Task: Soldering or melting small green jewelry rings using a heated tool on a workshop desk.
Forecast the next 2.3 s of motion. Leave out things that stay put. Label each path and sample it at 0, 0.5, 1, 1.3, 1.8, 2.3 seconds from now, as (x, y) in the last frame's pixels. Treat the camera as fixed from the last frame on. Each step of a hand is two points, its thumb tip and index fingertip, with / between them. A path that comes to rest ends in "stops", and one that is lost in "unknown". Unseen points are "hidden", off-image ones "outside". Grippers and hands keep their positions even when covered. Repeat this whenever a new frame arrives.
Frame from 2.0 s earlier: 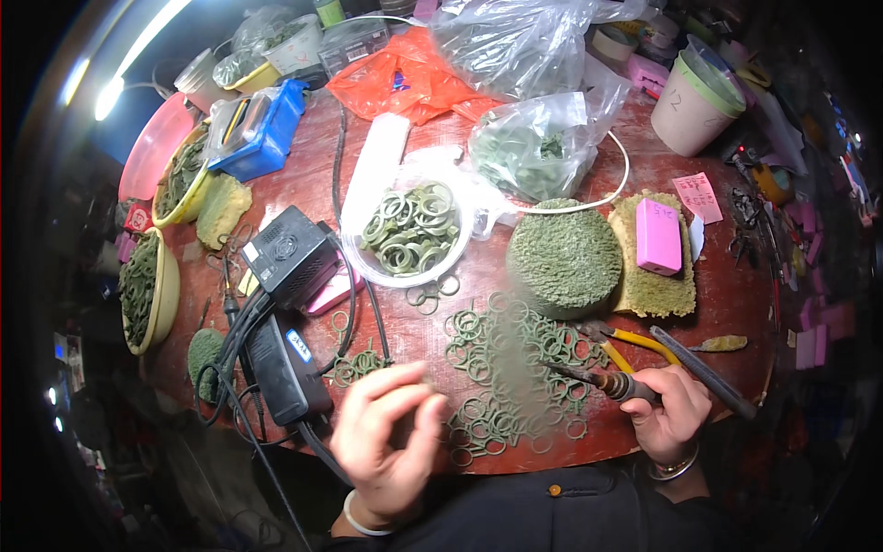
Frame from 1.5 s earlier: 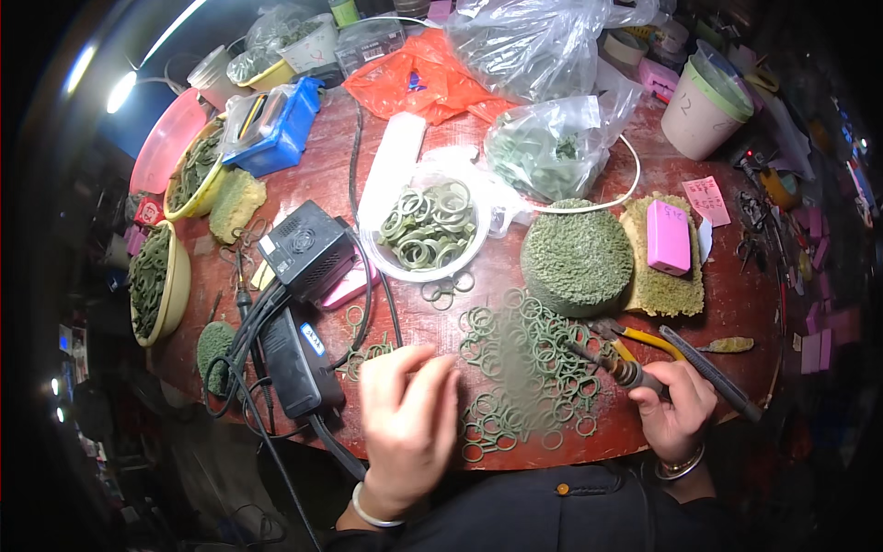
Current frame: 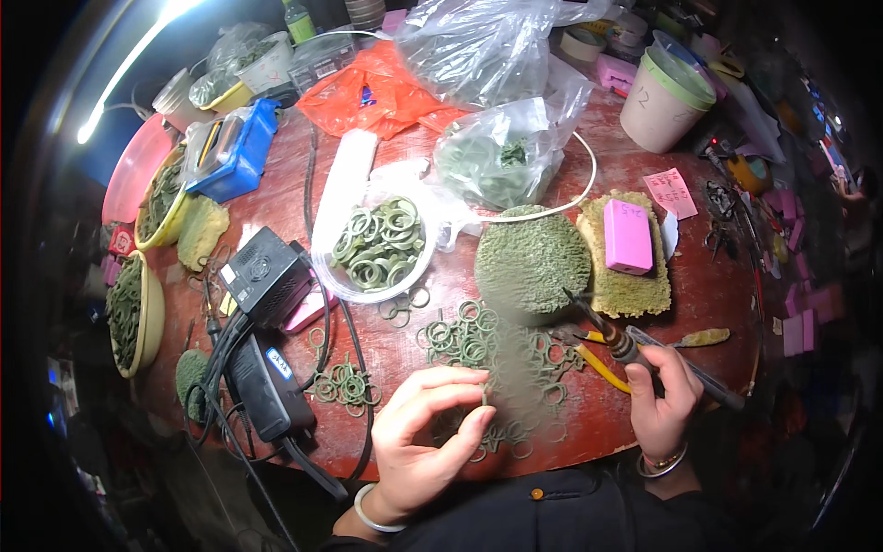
soldering iron with dark handle: (622, 348) (595, 394) stops
left hand: (486, 414)/(478, 395) (484, 412)/(475, 374) (494, 413)/(484, 399) stops
right hand: (621, 365)/(639, 354) (588, 415)/(611, 382) unknown

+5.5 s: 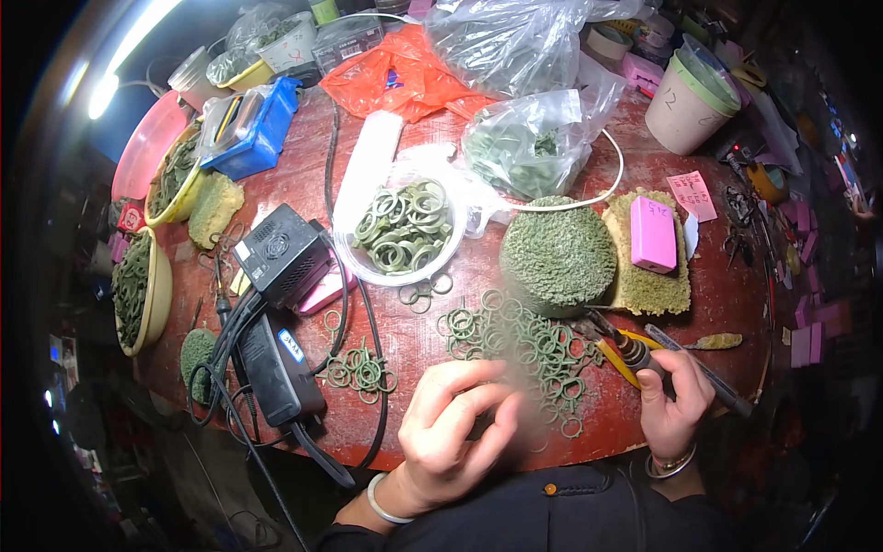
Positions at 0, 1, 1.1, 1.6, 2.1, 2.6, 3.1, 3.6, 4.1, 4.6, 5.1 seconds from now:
soldering iron with dark handle: (635, 355) (606, 395) (602, 395) (599, 395) (621, 381) (639, 338) (607, 392) (599, 392) (597, 390) (606, 388) (634, 341)
right hand: (631, 369)/(652, 358) (599, 413)/(622, 385) (596, 413)/(619, 387) (594, 413)/(617, 387) (613, 394)/(636, 371) (638, 355)/(653, 349) (600, 409)/(626, 381) (591, 409)/(617, 386) (590, 409)/(616, 386) (597, 409)/(625, 381) (634, 356)/(651, 352)

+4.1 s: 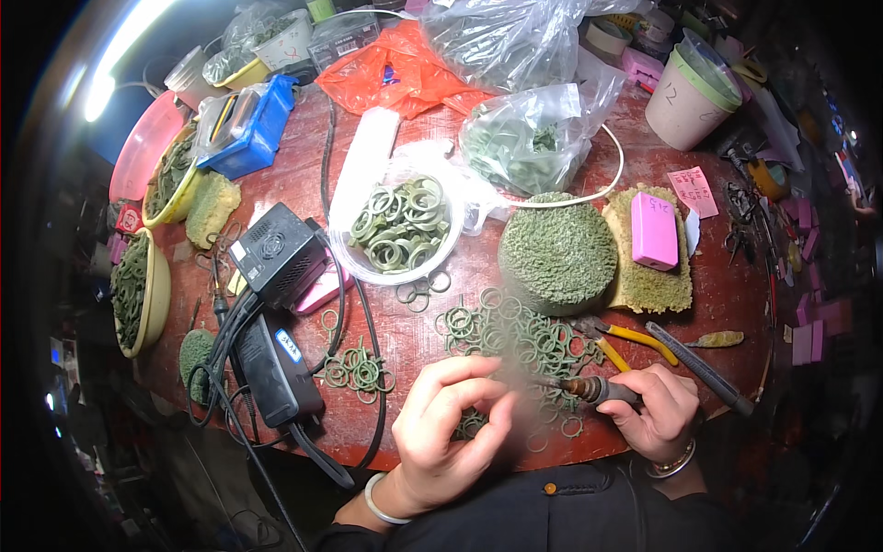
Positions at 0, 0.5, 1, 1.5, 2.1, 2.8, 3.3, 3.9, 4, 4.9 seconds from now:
soldering iron with dark handle: (597, 389) (607, 387) (635, 339) (636, 339) (606, 391) (601, 393) (606, 393) (614, 388) (615, 388) (620, 365)
small green ring: (506, 378) (506, 378) (508, 380) (512, 383) (513, 379) hidden hidden (392, 378) (373, 369) hidden
right hand: (590, 408)/(616, 385) (598, 408)/(625, 380) (634, 355)/(652, 351) (635, 353)/(653, 349) (598, 409)/(622, 385) stops

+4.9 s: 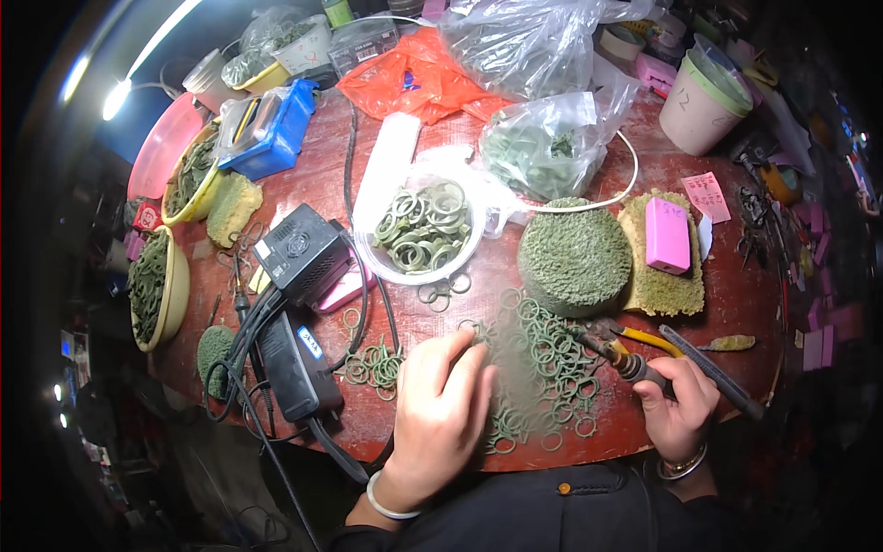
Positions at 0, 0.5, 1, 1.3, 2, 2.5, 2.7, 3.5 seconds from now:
soldering iron with dark handle: (632, 367) (643, 341) (645, 341) (645, 342) (625, 390) (616, 395) (615, 395) (646, 337)
small green ring: hidden hidden (542, 393) (532, 389) (523, 384) (525, 384) (525, 384) hidden
left hand: (478, 374)/(480, 349) (485, 379)/(482, 363) (537, 412)/(534, 384) (525, 411)/(522, 385) (513, 402)/(508, 370) stops
right hand: (626, 385)/(649, 369) (643, 357)/(662, 352) (643, 357)/(661, 351) (644, 357)/(662, 351) (618, 407)/(643, 379) (610, 413)/(634, 386) (608, 413)/(633, 386) (647, 355)/(662, 350)

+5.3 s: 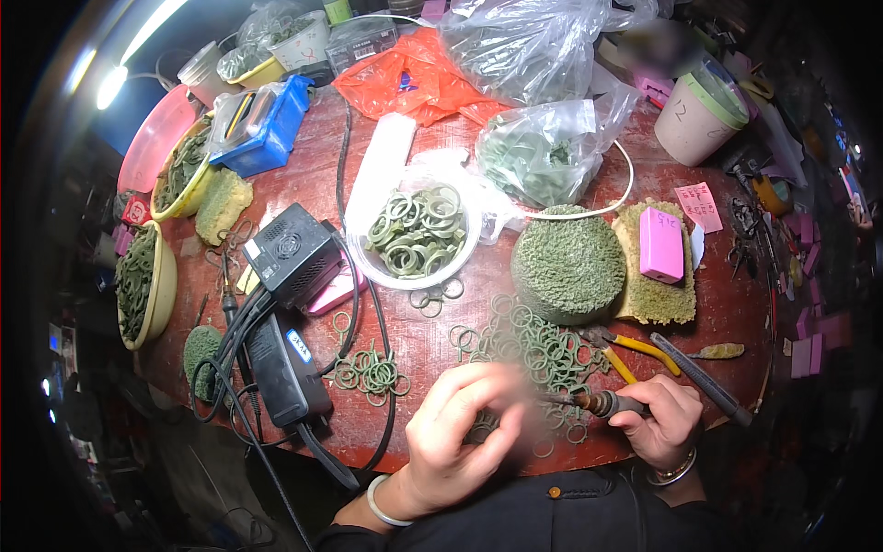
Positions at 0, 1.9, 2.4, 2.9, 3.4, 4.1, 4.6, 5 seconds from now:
soldering iron with dark handle: (606, 403) (606, 402) (606, 404) (643, 344) (640, 375) (599, 403) stops
small green ring: (526, 393) (525, 393) (525, 393) (514, 403) (501, 400) (505, 403) (506, 404) hidden
left hand: (511, 406)/(514, 377) (510, 405)/(514, 377) (509, 406)/(511, 376) (507, 420)/(509, 384) (488, 401)/(504, 354) (488, 388)/(515, 365) (489, 390)/(516, 367) unknown
right hand: (597, 420)/(623, 397) (599, 420)/(624, 395) (599, 421)/(624, 396) (643, 363)/(658, 356) (634, 387)/(655, 368) (595, 422)/(617, 390) stops

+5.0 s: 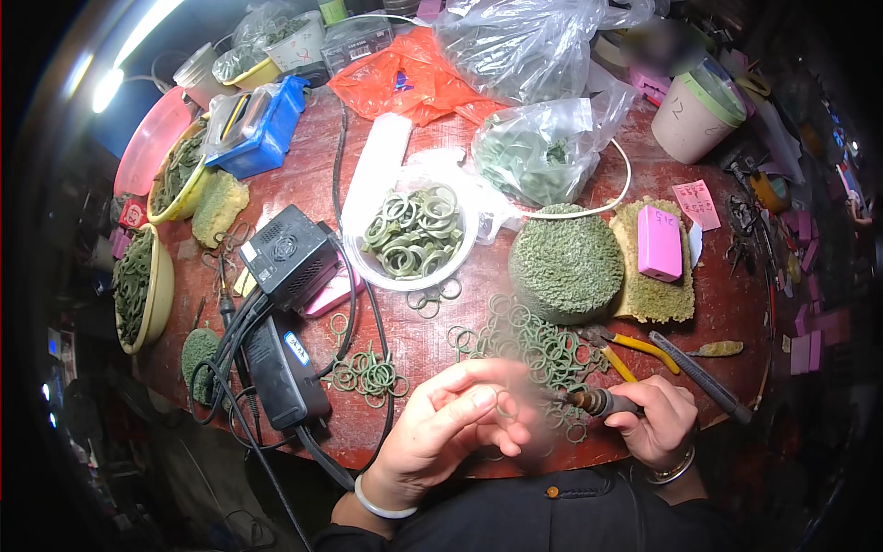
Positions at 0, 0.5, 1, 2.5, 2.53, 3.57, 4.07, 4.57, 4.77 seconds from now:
soldering iron with dark handle: (599, 402) (599, 401) (599, 401) (638, 353) (638, 350) hidden hidden (640, 364) (631, 373)
small green ring: hidden hidden hidden hidden hidden (487, 401) (503, 384) stops
right hand: (594, 421)/(616, 390) (595, 421)/(617, 389) (596, 421)/(617, 389) (633, 370)/(651, 360) (635, 367)/(653, 359) unknown

